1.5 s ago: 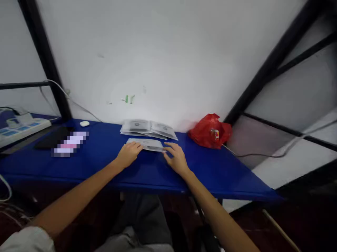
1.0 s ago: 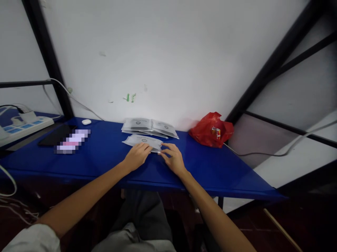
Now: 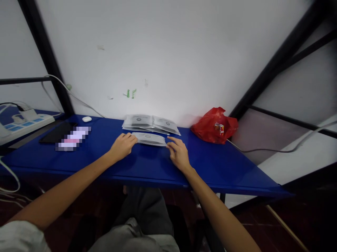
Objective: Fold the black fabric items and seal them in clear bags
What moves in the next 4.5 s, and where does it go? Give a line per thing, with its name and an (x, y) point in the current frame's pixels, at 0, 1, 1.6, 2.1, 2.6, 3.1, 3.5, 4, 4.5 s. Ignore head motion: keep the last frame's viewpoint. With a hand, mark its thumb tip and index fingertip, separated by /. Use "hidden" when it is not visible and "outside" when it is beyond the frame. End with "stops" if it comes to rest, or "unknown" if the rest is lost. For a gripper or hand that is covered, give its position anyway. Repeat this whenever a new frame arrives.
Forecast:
frosted clear zip bag with logo: (149, 139) (147, 148) (151, 154) (153, 155) (152, 159) (117, 148) (112, 147) (101, 142) (101, 142)
black fabric garment: hidden hidden hidden hidden (166, 148) (158, 147) (158, 147) (154, 145) (154, 145)
left hand: (133, 141)/(135, 143) (146, 140)/(146, 140) (146, 140)/(142, 146) (142, 140)/(142, 140) (133, 142)/(135, 144) (112, 132)/(114, 133) (130, 147)/(128, 145) (136, 143)/(135, 137) (132, 142)/(131, 137)
right hand: (168, 146)/(165, 146) (162, 152)/(161, 151) (159, 151)/(160, 149) (158, 154)/(157, 147) (162, 151)/(163, 152) (166, 149)/(166, 149) (166, 149)/(166, 149) (172, 143)/(171, 140) (176, 148)/(177, 144)

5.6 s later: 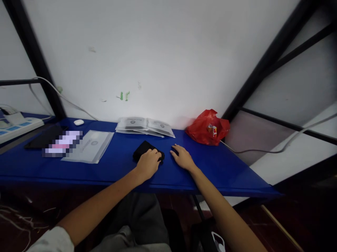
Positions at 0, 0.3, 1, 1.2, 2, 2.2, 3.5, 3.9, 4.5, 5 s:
left hand: (160, 159)/(161, 160) (130, 132)/(129, 132) (135, 151)/(136, 152) (121, 145)/(120, 143) (133, 143)/(134, 142) (134, 137)/(135, 138) (131, 152)/(128, 148) (128, 150)/(126, 150) (138, 150)/(135, 142) (136, 149)/(134, 142)
right hand: (171, 151)/(171, 147) (171, 151)/(171, 146) (150, 158)/(149, 154) (165, 155)/(163, 153) (169, 149)/(170, 147) (169, 144)/(169, 144) (160, 154)/(159, 148) (164, 154)/(164, 154) (163, 151)/(166, 144) (163, 150)/(165, 144)

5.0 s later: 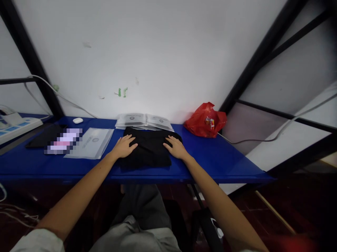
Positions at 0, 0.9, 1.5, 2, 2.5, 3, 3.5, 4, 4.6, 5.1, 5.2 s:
left hand: (137, 144)/(135, 138) (136, 143)/(134, 138) (136, 143)/(134, 139) (137, 153)/(139, 152) (122, 165)/(130, 164) (127, 142)/(129, 141) (129, 159)/(135, 152) (126, 149)/(126, 152) (129, 149)/(128, 142) (127, 155)/(125, 150) (128, 158)/(124, 153)
right hand: (163, 144)/(165, 138) (164, 143)/(164, 139) (164, 144)/(165, 139) (157, 160)/(159, 159) (168, 164)/(164, 163) (170, 144)/(168, 143) (167, 161)/(162, 154) (166, 151)/(163, 151) (159, 149)/(156, 142) (168, 143)/(169, 136) (168, 143)/(169, 136)

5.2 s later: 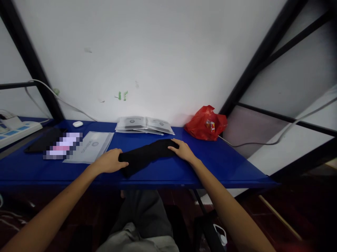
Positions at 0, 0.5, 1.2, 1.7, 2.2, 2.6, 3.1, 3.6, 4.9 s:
black fabric garment: (148, 154) (142, 152) (150, 153) (145, 151) (143, 151) (145, 149) (148, 151) (145, 153) (136, 152)
left hand: (128, 163)/(124, 158) (112, 145)/(110, 146) (143, 158)/(145, 152) (134, 148)/(126, 156) (127, 146)/(125, 143) (138, 146)/(139, 141) (144, 147)/(147, 143) (140, 154)/(142, 148) (109, 147)/(109, 146)
right hand: (168, 147)/(169, 139) (172, 144)/(172, 137) (160, 149)/(158, 142) (149, 155)/(146, 152) (164, 147)/(160, 145) (167, 150)/(164, 147) (160, 151)/(156, 145) (152, 159)/(148, 152) (136, 156)/(133, 147)

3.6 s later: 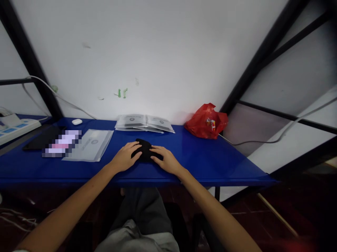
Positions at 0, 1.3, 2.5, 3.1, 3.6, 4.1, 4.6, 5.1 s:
frosted clear zip bag with logo: (90, 145) (85, 144) (141, 143) (139, 145) (130, 142) stops
black fabric garment: (145, 150) (136, 149) (178, 148) (178, 148) (171, 149) (168, 149) stops
left hand: (140, 152)/(142, 146) (109, 144)/(108, 144) (139, 146)/(142, 149) (129, 148)/(132, 147) (122, 148)/(125, 146) stops
right hand: (152, 157)/(148, 150) (136, 154)/(133, 144) (154, 157)/(149, 152) (157, 155)/(153, 152) (168, 161)/(171, 149) (172, 159)/(168, 146) (175, 158)/(166, 145) (172, 155)/(165, 146)

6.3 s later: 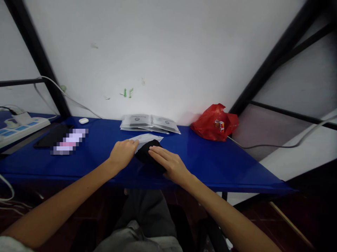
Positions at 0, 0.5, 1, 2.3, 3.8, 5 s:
frosted clear zip bag with logo: (142, 141) (142, 138) (151, 146) (147, 149) (146, 147) (144, 146)
left hand: (132, 147)/(136, 145) (143, 146)/(145, 148) (150, 153)/(157, 151) (135, 164)/(140, 161) (132, 151)/(133, 153) (126, 148)/(128, 150)
right hand: (163, 164)/(146, 152) (163, 158)/(149, 148) (152, 150)/(148, 147) (156, 168)/(152, 160) (146, 153)/(142, 154) (157, 153)/(154, 154)

